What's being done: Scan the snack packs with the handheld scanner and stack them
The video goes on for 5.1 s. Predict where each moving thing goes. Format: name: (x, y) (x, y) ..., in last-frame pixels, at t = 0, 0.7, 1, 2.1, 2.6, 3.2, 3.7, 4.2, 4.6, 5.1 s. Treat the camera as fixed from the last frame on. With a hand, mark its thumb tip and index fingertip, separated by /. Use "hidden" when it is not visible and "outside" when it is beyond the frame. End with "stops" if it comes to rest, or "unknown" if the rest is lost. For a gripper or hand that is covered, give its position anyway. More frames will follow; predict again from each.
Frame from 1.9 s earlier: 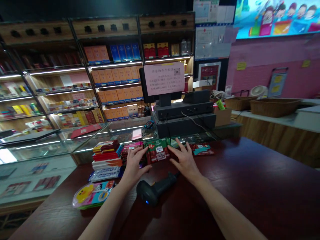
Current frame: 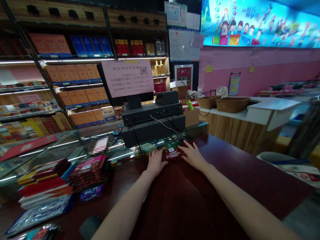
pink and brown snack pack: (90, 167) (90, 167) (90, 167) (90, 167) (88, 168) (91, 168) (87, 172) (93, 174) (104, 174) (104, 177)
left hand: (167, 162)/(164, 148) (167, 161)/(164, 150) (167, 162)/(164, 150) (85, 181)/(89, 168) (74, 183)/(73, 167) (82, 182)/(75, 166) (77, 184)/(73, 170) (81, 187)/(79, 174) (91, 189)/(92, 174) (87, 190)/(92, 179)
right hand: (183, 155)/(177, 147) (182, 156)/(179, 149) (183, 158)/(178, 148) (125, 172)/(118, 164) (104, 173)/(98, 164) (99, 173)/(98, 162) (98, 175)/(94, 166) (104, 181)/(102, 169) (116, 183)/(114, 170) (118, 182)/(113, 176)

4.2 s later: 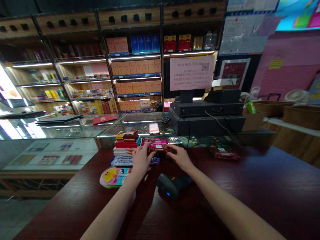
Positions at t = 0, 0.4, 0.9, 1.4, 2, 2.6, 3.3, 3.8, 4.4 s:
pink and brown snack pack: (158, 146) (167, 148) (169, 150) (171, 150) (171, 151) (173, 154) (167, 153) (155, 147) (148, 146)
left hand: (153, 152)/(151, 143) (159, 156)/(160, 145) (159, 155)/(161, 149) (162, 155)/(163, 146) (160, 153)/(159, 142) (165, 165)/(165, 145) (161, 162)/(162, 146) (150, 157)/(148, 141) (145, 155)/(142, 140)
right hand: (168, 153)/(165, 145) (178, 157)/(176, 147) (181, 157)/(177, 151) (184, 153)/(180, 148) (182, 151)/(179, 149) (182, 149)/(180, 151) (180, 151)/(177, 146) (182, 177)/(174, 162) (183, 190)/(171, 176)

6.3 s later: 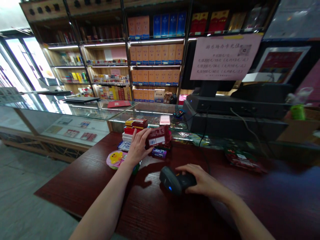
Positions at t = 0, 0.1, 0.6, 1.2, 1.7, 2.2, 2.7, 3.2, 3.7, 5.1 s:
pink and brown snack pack: (157, 137) (157, 137) (165, 140) (180, 149) (180, 149) (182, 147) (181, 147) (179, 152) (178, 152) (226, 154)
right hand: (186, 193)/(176, 171) (186, 194)/(175, 172) (186, 169)/(181, 161) (191, 155)/(189, 154) (191, 154)/(189, 157) (194, 153)/(191, 156) (194, 153)/(192, 156) (191, 157)/(188, 151) (186, 165)/(186, 146) (229, 167)/(234, 148)

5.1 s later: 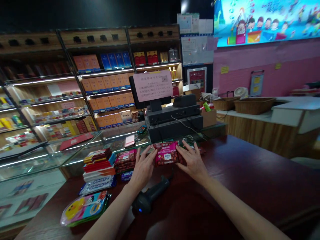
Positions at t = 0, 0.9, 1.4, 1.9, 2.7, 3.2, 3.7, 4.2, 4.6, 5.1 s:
pink and brown snack pack: (167, 153) (187, 144) (190, 146) (191, 147) (191, 148) (191, 148) (194, 148) stops
left hand: (151, 162)/(158, 150) (180, 152)/(182, 140) (185, 154)/(186, 143) (187, 154)/(187, 145) (188, 155)/(186, 145) (185, 157)/(182, 147) (162, 160)/(162, 155) (135, 163)/(136, 158) (122, 166)/(123, 160) (116, 166)/(121, 159)
right hand: (178, 161)/(175, 146) (197, 149)/(192, 138) (200, 150)/(194, 141) (201, 149)/(196, 143) (202, 150)/(197, 144) (200, 151)/(194, 143) (180, 156)/(174, 149) (158, 161)/(153, 153) (144, 164)/(140, 156) (135, 162)/(132, 155)

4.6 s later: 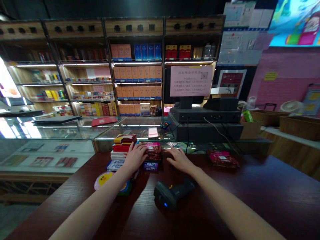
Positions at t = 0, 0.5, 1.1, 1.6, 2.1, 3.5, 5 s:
pink and brown snack pack: (152, 147) (150, 148) (151, 148) (155, 151) (154, 151) (171, 158) (172, 161)
left hand: (147, 155)/(149, 149) (142, 153)/(146, 148) (143, 153)/(147, 148) (148, 158)/(150, 152) (143, 155)/(147, 149) (158, 163)/(163, 157) (165, 169)/(164, 150)
right hand: (169, 159)/(164, 150) (160, 155)/(157, 147) (159, 153)/(157, 148) (165, 157)/(161, 149) (163, 156)/(160, 148) (182, 166)/(179, 157) (183, 157)/(185, 163)

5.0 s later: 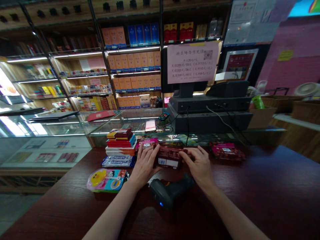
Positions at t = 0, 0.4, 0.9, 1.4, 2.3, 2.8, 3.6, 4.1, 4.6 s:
pink and brown snack pack: (169, 157) (168, 159) (165, 158) (152, 149) (148, 147) stops
black handheld barcode scanner: (169, 192) (169, 192) (169, 192) (169, 192) (166, 183) (172, 174) (171, 179) (170, 185) (169, 187)
left hand: (161, 165)/(159, 145) (161, 167)/(160, 148) (158, 167)/(159, 148) (147, 159)/(144, 142) (144, 158)/(141, 141) stops
right hand: (181, 153)/(183, 158) (180, 154)/(181, 157) (180, 154)/(178, 151) (179, 200)/(168, 169) (179, 190)/(165, 171) (180, 183)/(171, 166) (179, 190)/(172, 174) (181, 195)/(170, 177) (178, 196)/(169, 176)

